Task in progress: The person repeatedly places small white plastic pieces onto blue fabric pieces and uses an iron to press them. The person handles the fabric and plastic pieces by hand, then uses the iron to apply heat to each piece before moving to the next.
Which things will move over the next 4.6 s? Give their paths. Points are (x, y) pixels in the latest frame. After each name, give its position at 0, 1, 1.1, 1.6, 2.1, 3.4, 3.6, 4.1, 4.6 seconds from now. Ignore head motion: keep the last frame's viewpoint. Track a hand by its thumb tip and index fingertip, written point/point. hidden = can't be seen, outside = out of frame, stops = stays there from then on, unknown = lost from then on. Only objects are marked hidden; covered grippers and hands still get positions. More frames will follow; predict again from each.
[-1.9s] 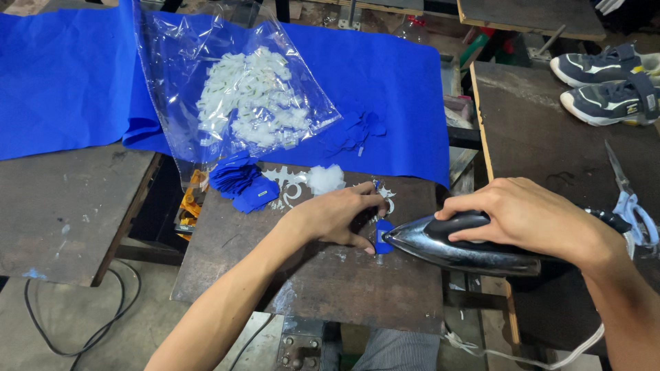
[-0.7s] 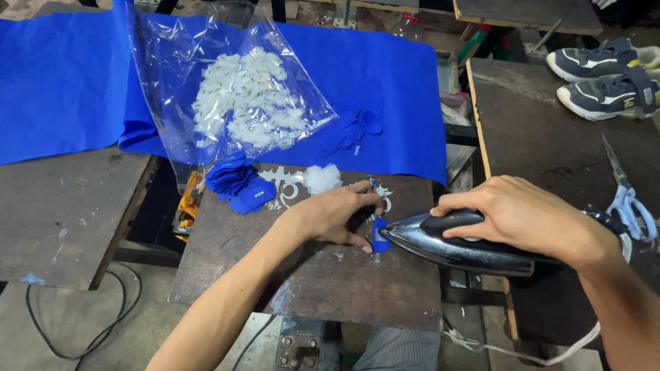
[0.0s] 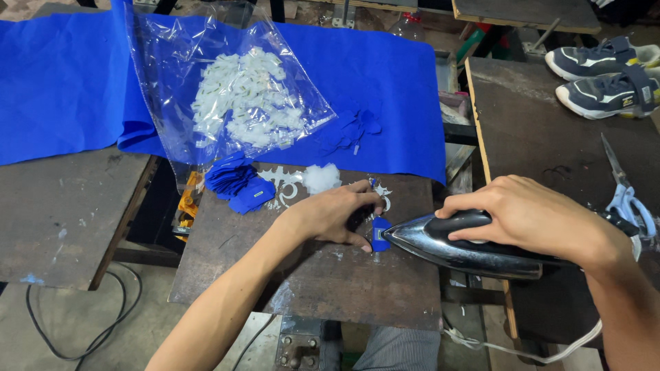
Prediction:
black electric iron: (481, 246) (478, 246) (476, 244) (474, 242) (477, 247) (633, 197) (606, 206) (604, 214) (597, 218)
left hand: (368, 256)/(377, 215) (368, 257)/(375, 217) (367, 257)/(376, 216) (367, 257)/(376, 215) (367, 258)/(377, 216) (386, 260)/(395, 215) (387, 260)/(395, 218) (385, 255)/(386, 217) (374, 250)/(380, 220)
right hand: (452, 239)/(444, 222) (449, 238)/(439, 226) (448, 237)/(437, 224) (445, 240)/(437, 223) (447, 241)/(438, 228) outside (653, 211)/(658, 218) (645, 232)/(649, 233) (463, 233)/(463, 225)

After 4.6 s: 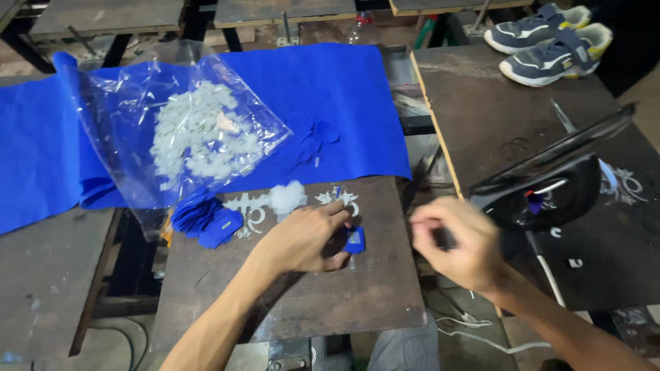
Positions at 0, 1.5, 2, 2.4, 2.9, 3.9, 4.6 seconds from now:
small blue fabric piece: (355, 240) (354, 236) (354, 225) (353, 225) (357, 221) (361, 211) (350, 219)
small translucent plastic label: (354, 238) (354, 238) (355, 225) (354, 225) (347, 220) hidden hidden
left hand: (343, 260)/(345, 228) (349, 247)/(353, 213) (348, 226)/(353, 209) (350, 225)/(355, 212) (348, 219)/(354, 215) (281, 197)/(285, 195) (349, 224)/(352, 194)
right hand: (422, 226)/(420, 219) (353, 247)/(347, 226) (362, 224)/(358, 197) (362, 222)/(358, 196) (363, 221)/(359, 197) (365, 212)/(366, 185) (363, 220)/(362, 193)

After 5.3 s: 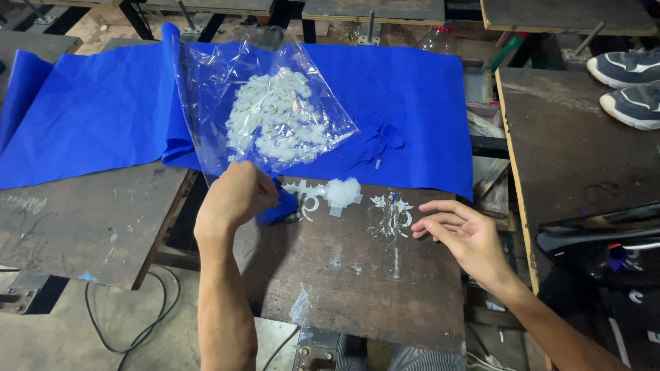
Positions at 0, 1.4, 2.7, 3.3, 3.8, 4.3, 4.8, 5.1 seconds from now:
small blue fabric piece: hidden hidden (410, 243) (403, 253) stops
small translucent plastic label: hidden hidden hidden hidden hidden hidden (334, 163) (405, 222)
left hand: (278, 203)/(276, 200) (356, 157)/(356, 154) (403, 209)/(409, 200) (360, 168)/(366, 159) (298, 163)/(300, 159) (299, 163)/(302, 158) (325, 170)/(329, 161) (396, 226)/(400, 215)
right hand: (425, 224)/(419, 205) (429, 224)/(421, 208) (414, 236)/(415, 211) (405, 246)/(401, 230) (399, 263)/(395, 255) (401, 262)/(394, 251) (408, 242)/(401, 233) (418, 236)/(419, 207)

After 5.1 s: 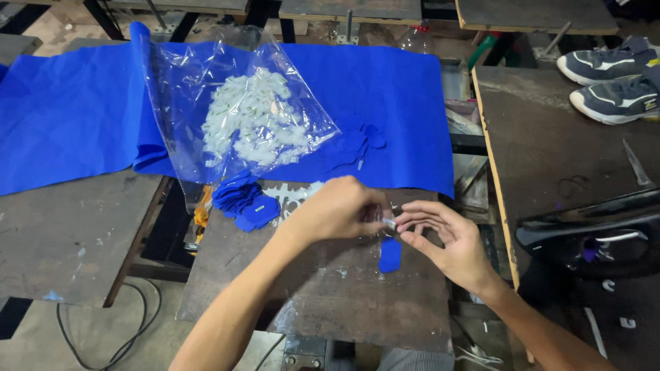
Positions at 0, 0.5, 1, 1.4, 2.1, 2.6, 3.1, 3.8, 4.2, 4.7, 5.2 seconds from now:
small translucent plastic label: (389, 223) (396, 225) (402, 220) (396, 228) (398, 227) (396, 226) (394, 232) (387, 253) stops
left hand: (380, 227)/(384, 216) (394, 233)/(392, 218) (397, 222)/(404, 211) (392, 226)/(401, 215) (388, 226)/(396, 206) (386, 216)/(393, 204) (387, 228)/(390, 216) (384, 276)/(386, 239) stops
right hand: (402, 236)/(403, 208) (403, 233)/(406, 208) (402, 230)/(410, 211) (394, 234)/(397, 224) (397, 233)/(400, 221) (397, 232)/(399, 226) (397, 240)/(398, 235) (390, 261)/(389, 256) (388, 263)/(388, 257) (389, 261)/(386, 247) (389, 260)/(385, 245)

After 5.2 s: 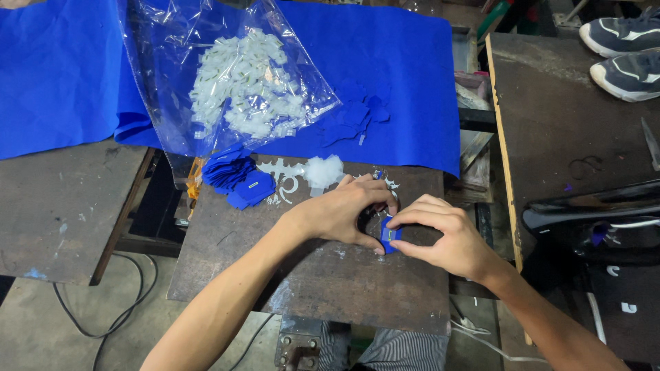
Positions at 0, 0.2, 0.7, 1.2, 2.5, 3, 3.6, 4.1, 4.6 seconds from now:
left hand: (384, 259)/(390, 215) (384, 260)/(390, 215) (384, 259)/(391, 216) (384, 259)/(391, 216) (383, 241)/(385, 212) (384, 240)/(387, 212) (383, 239)/(385, 213) (380, 256)/(387, 211) (378, 259)/(389, 218)
right hand: (391, 241)/(388, 226) (391, 242)/(388, 227) (390, 242)/(386, 225) (391, 242)/(387, 226) (390, 242)/(388, 226) (391, 243)/(387, 226) (391, 242)/(387, 227) (416, 218)/(414, 205) outside

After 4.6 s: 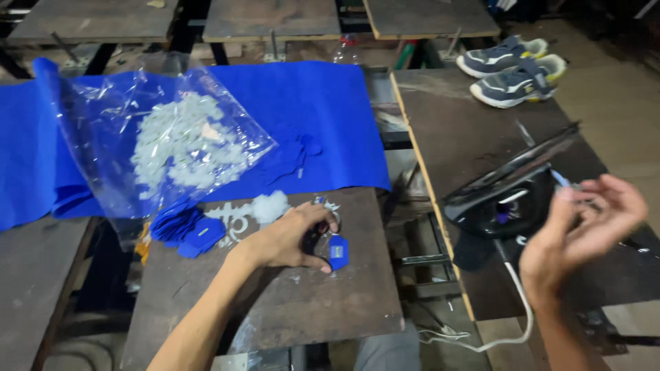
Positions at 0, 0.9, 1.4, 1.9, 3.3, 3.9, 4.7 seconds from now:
black electric iron: (507, 196) (510, 173) (442, 223) (429, 245) (424, 243) (424, 243) (423, 238)
right hand: (567, 195)/(602, 183) (541, 172)/(548, 171) (442, 214)/(436, 178) (408, 243)/(394, 220) (396, 240)/(385, 219) (399, 239)/(385, 219) (398, 235)/(387, 215)

